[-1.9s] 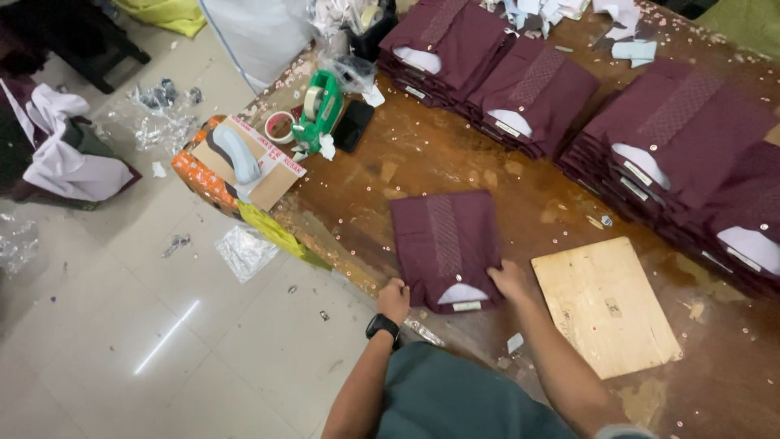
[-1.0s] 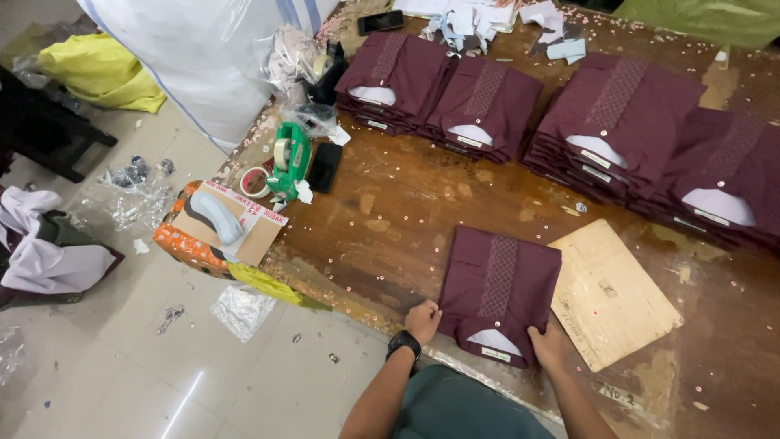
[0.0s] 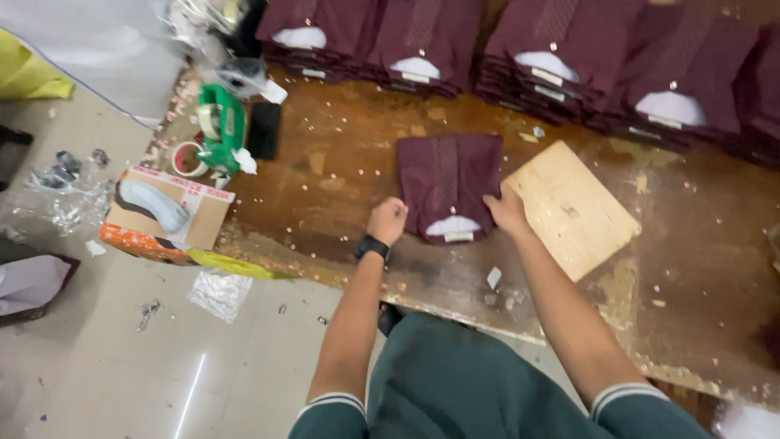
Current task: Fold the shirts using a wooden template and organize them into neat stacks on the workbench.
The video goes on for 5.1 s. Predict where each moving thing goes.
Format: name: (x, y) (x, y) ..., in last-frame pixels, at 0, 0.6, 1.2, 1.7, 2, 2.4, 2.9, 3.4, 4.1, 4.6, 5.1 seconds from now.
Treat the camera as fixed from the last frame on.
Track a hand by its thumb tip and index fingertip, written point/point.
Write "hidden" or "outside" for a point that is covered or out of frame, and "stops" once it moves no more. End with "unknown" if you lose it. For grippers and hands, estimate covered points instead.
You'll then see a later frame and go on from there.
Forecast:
folded maroon shirt: (448, 185) (442, 204) (447, 223) (444, 223) (441, 222) (440, 226) (445, 237) (403, 211) outside stops
left hand: (405, 207)/(403, 209) (396, 237)/(393, 241) (396, 256)/(392, 254) (396, 256)/(395, 259) (394, 257)/(393, 261) (395, 258)/(393, 259) (400, 238)/(395, 239) (346, 185)/(347, 184) (301, 52)/(294, 32) (364, 201)/(365, 187) (388, 263)/(383, 241)
right hand: (485, 197)/(491, 188) (481, 224)/(487, 216) (487, 245)/(491, 237) (488, 248)/(488, 238) (488, 247)/(487, 237) (486, 247)/(486, 238) (488, 222)/(497, 213) (426, 197)/(426, 198) (364, 68)/(372, 51) (411, 247)/(412, 225) (417, 255)/(415, 234)

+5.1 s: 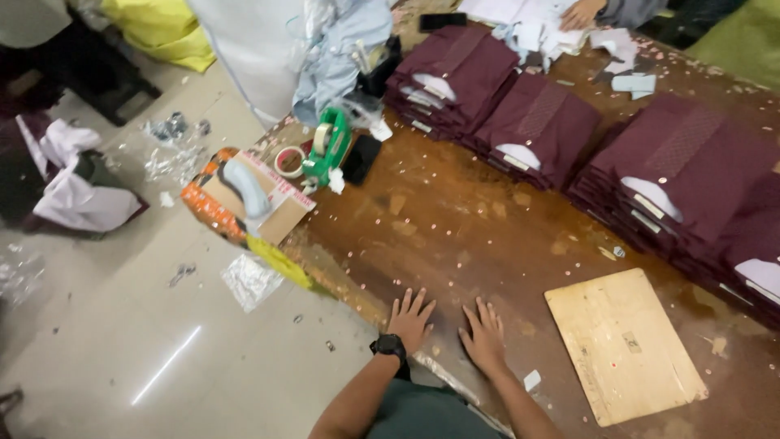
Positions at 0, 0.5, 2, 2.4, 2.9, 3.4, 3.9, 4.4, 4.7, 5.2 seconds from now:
light blue blouse: (341, 59) (341, 59) outside (389, 92) (426, 197) (427, 232) (429, 229) (428, 203) (435, 200) (415, 188)
teal wire hanger: (317, 41) (317, 41) hidden outside (509, 180) (463, 252) (472, 254) (478, 233) (488, 212) (474, 219)
left hand: (431, 324)/(434, 301) (418, 307)/(422, 296) outside outside (430, 153)/(439, 142) (428, 220)/(418, 221) (418, 204)/(397, 205) (436, 142)/(424, 146) (438, 148)/(440, 142) (450, 186)/(450, 175)
right hand: (460, 328)/(465, 307) (426, 312)/(432, 296) (411, 243)/(415, 234) (472, 243)/(471, 239) (492, 202)/(520, 179) (443, 240)/(438, 242) (486, 256)/(478, 269) (450, 232)/(467, 234) (469, 199)/(471, 200) (454, 209)/(457, 206)

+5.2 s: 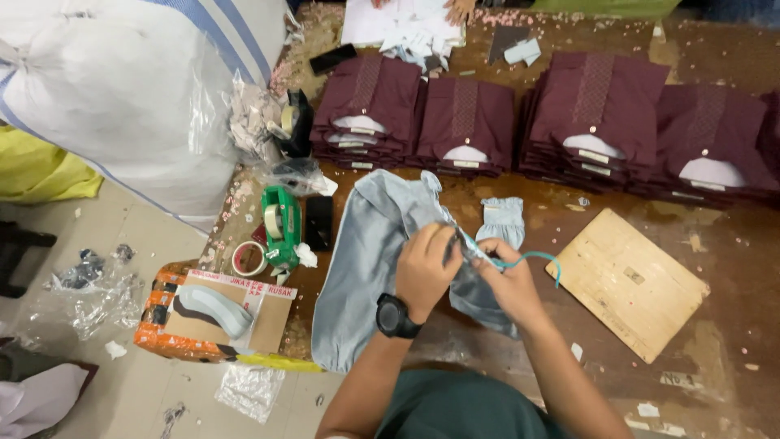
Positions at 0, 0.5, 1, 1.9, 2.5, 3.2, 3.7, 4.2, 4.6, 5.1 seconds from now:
light blue blouse: (414, 250) (429, 263) (422, 270) (427, 277) (426, 276) (432, 290) (431, 283) (446, 295) (425, 304) (425, 304)
teal wire hanger: (490, 259) (489, 256) (492, 273) (487, 294) (496, 283) (494, 302) (523, 310) (571, 257) (543, 254) (347, 236)
left hand: (457, 242)/(453, 232) (448, 238)/(449, 243) (460, 266)/(458, 266) (458, 280)/(458, 284) (461, 283)/(460, 282) (396, 252)/(393, 262) (374, 236)/(371, 255) (422, 270)/(409, 284) (457, 320)/(460, 278) (341, 299)/(343, 286)
right hand: (471, 260)/(472, 255) (483, 265)/(483, 263) (461, 272)/(459, 264) (467, 287)/(474, 289) (477, 277)/(476, 281) (501, 310)/(514, 327) (525, 317)/(520, 332) (594, 299)/(577, 302) (559, 273)/(553, 276) (437, 289)/(435, 267)

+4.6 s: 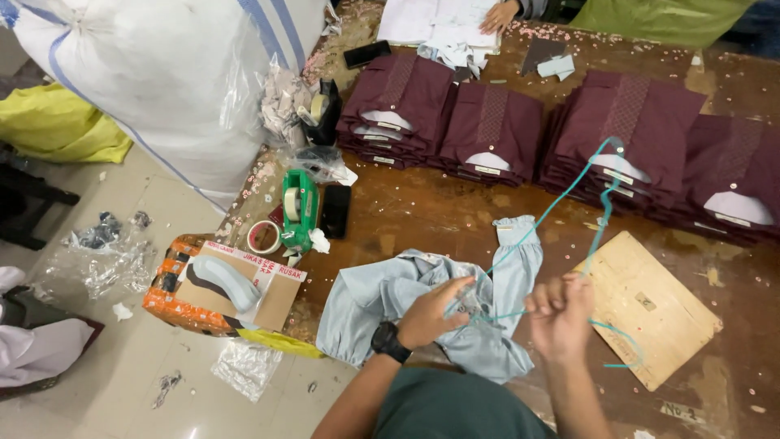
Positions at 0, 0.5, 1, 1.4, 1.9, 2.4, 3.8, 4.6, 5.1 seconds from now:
light blue blouse: (433, 305) (433, 305) (433, 305) (429, 302) (438, 311) (434, 306) (437, 292) (436, 280) (439, 283)
teal wire hanger: (561, 262) (364, 226) (275, 195) (266, 200) (268, 225) stops
left hand: (469, 316)/(474, 278) (353, 287)/(356, 275) (267, 245)/(258, 231) (238, 236)/(245, 222) (268, 227)/(258, 222) (395, 281)/(404, 271) (429, 254)/(427, 246) (434, 243)/(434, 248) (444, 245)/(441, 248)
right hand: (575, 282)/(569, 285) (449, 287)/(449, 266) (388, 274)/(388, 267) (428, 279)/(438, 265) (470, 325)/(475, 302) (484, 331)/(487, 321) (453, 291)/(456, 282) (447, 261)/(450, 254) (451, 262)/(453, 253)

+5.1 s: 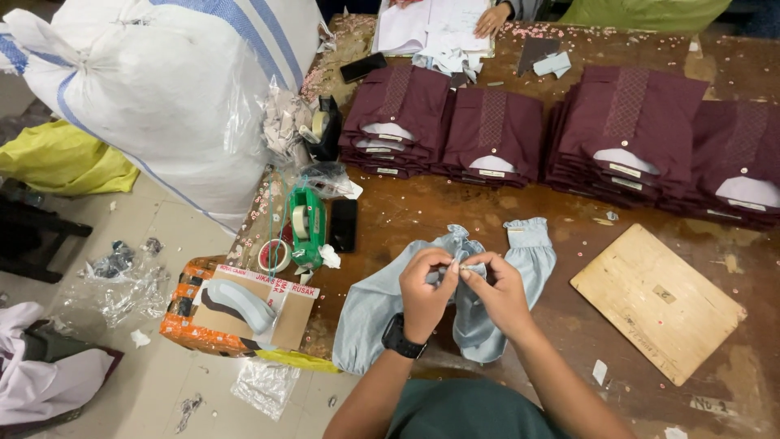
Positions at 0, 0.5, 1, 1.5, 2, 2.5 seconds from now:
left hand: (454, 258)/(452, 261) (464, 264)/(465, 263) (461, 263)/(464, 263) (464, 267)/(466, 262) (459, 255)/(463, 256) (457, 256)/(465, 253)
right hand: (462, 273)/(464, 265) (469, 269)/(473, 264) (470, 271)/(473, 263) (469, 277)/(466, 268) (471, 261)/(472, 255) (472, 260)/(476, 255)

